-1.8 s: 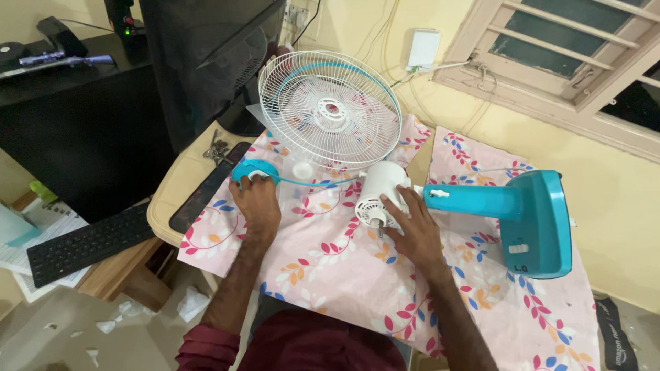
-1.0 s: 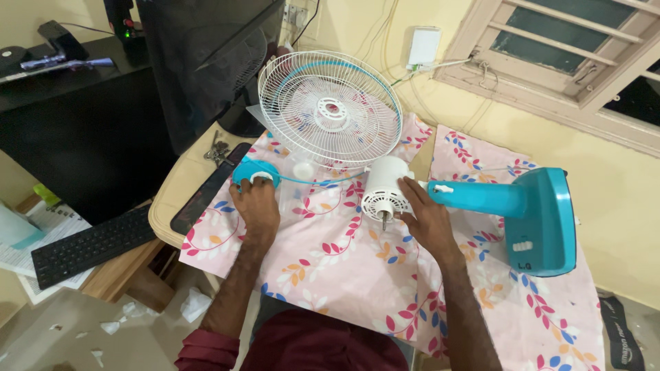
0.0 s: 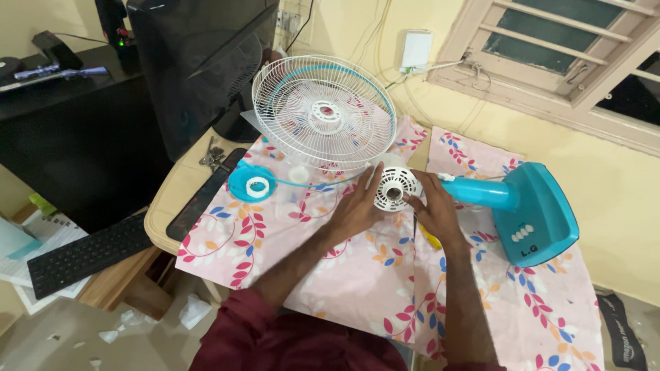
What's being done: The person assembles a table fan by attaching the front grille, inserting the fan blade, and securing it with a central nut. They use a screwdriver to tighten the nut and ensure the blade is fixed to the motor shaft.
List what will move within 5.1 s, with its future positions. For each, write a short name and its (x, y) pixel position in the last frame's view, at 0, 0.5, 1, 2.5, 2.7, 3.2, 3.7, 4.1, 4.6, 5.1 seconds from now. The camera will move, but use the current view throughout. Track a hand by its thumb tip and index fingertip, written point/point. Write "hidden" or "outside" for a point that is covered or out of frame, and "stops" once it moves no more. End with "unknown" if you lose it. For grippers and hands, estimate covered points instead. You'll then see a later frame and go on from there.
teal table fan body with white motor: (478, 193) (477, 193) (481, 192) (485, 193) (484, 191) (485, 192) (484, 193) (481, 188) (486, 191) (487, 206)
left hand: (386, 215)/(379, 160) (381, 213)/(378, 170) (386, 219)/(379, 174) (390, 219)/(380, 168) (392, 221)/(380, 169) (394, 220)/(378, 169) (394, 222)/(378, 170) (393, 221)/(377, 173) (394, 222)/(380, 171) (392, 224)/(382, 173)
right hand: (403, 196)/(413, 170) (402, 200)/(416, 176) (396, 215)/(432, 171) (406, 212)/(426, 175) (404, 204)/(423, 175) (403, 205)/(422, 177) (398, 225)/(431, 173) (476, 191)/(495, 195) (466, 196)/(469, 185) (474, 204)/(469, 190)

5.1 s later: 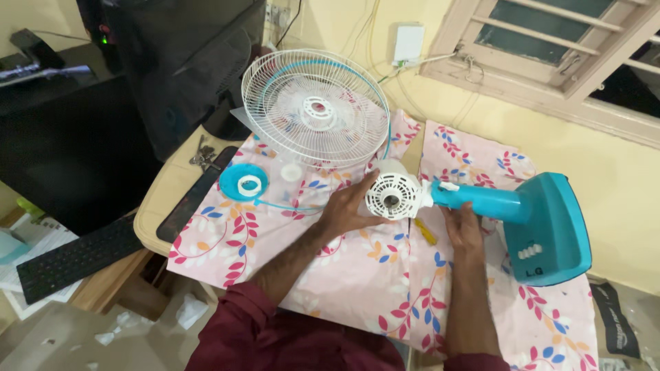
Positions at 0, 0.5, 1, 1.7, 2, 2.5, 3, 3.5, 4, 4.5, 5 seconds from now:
white wire fan grille with perforated hub: (318, 107) (318, 107) (318, 107) (317, 107) (318, 107) (320, 110) (346, 93) (381, 112) (399, 169) (395, 161) (395, 170)
left hand: (385, 222)/(373, 170) (385, 219)/(370, 165) (379, 224)/(368, 158) (336, 157)/(336, 159) (349, 164)/(341, 162) (349, 167)/(351, 164) (354, 174)/(360, 166) (376, 231)/(386, 225) (382, 279)/(394, 273) (385, 265)/(396, 257) (398, 180)/(384, 149)
right hand: (469, 200)/(463, 185) (459, 193)/(458, 188) (460, 191)/(458, 189) (460, 190)/(459, 190) (460, 190)/(459, 189) (460, 190)/(459, 190) (461, 190)/(460, 190) (457, 182)/(452, 178) (447, 192)/(437, 189) (457, 177)/(443, 174) (461, 175)/(442, 173)

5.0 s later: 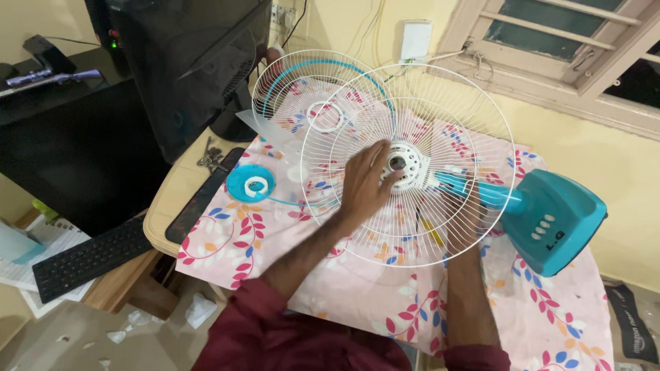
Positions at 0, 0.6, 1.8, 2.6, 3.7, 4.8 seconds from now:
left hand: (406, 176)/(392, 145) (411, 173)/(405, 151) (408, 173)/(407, 154) (405, 161)/(409, 156) (397, 170)/(408, 147) (384, 174)/(405, 148)
right hand: (470, 171)/(451, 169) (486, 201)/(496, 190) (472, 220)/(487, 201) (482, 213)/(494, 195) (385, 192)/(425, 161) (397, 199)/(425, 165)

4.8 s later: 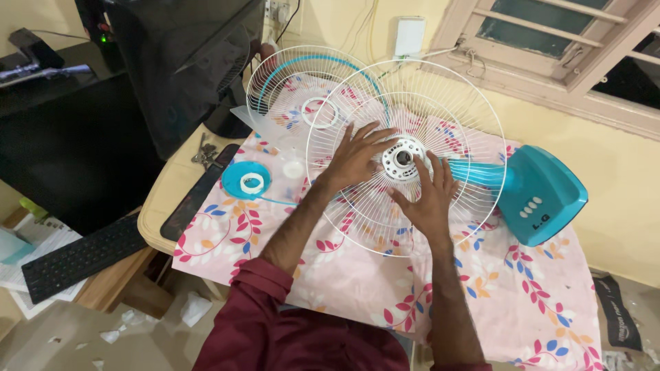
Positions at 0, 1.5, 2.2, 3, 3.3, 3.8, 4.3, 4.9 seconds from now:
white plastic ring nut: (252, 183) (252, 183) (317, 173) (406, 159) (403, 158) (407, 160) stops
left hand: (375, 169)/(395, 142) (352, 158)/(358, 150) (258, 172)/(256, 164) (405, 177)/(411, 153) (402, 173)/(405, 143) (410, 172)/(412, 145) (410, 176)/(415, 150) (409, 178)/(416, 152)
right hand: (388, 193)/(415, 159) (387, 183)/(412, 158) (389, 183)/(413, 158) (391, 187)/(415, 160) (393, 186)/(421, 153) (411, 171)/(423, 147) stops

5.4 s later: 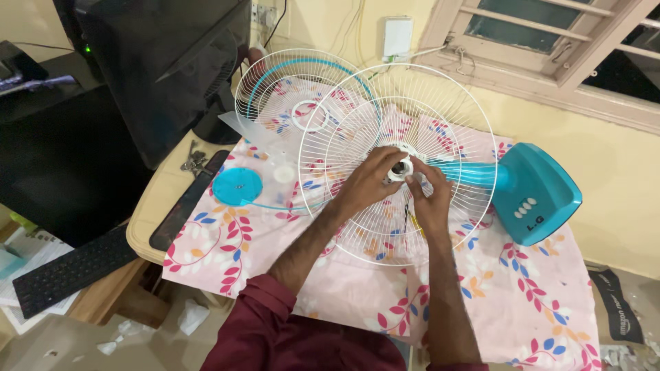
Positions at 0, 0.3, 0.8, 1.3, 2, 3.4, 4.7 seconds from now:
left hand: (401, 184)/(407, 152) (401, 185)/(405, 148) (401, 186)/(400, 151) (396, 184)/(398, 152) (391, 177)/(400, 147) (386, 183)/(396, 153) (385, 181)/(400, 157)
right hand: (406, 179)/(412, 159) (406, 177)/(411, 158) (409, 174)/(411, 159) (402, 183)/(408, 157) (398, 184)/(412, 162) (389, 188)/(414, 168) (389, 187)/(405, 162)

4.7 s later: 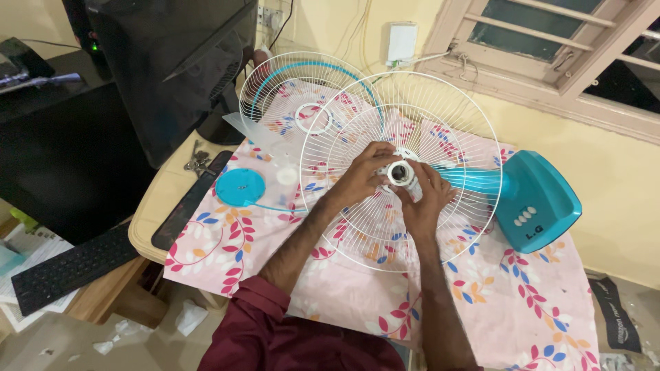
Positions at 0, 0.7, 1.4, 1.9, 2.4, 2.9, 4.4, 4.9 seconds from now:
left hand: (388, 182)/(403, 158) (389, 188)/(403, 158) (382, 182)/(405, 156) (377, 177)/(397, 155) (377, 174)/(395, 145) (383, 176)/(398, 145) (387, 180)/(395, 148) (383, 166)/(392, 147)

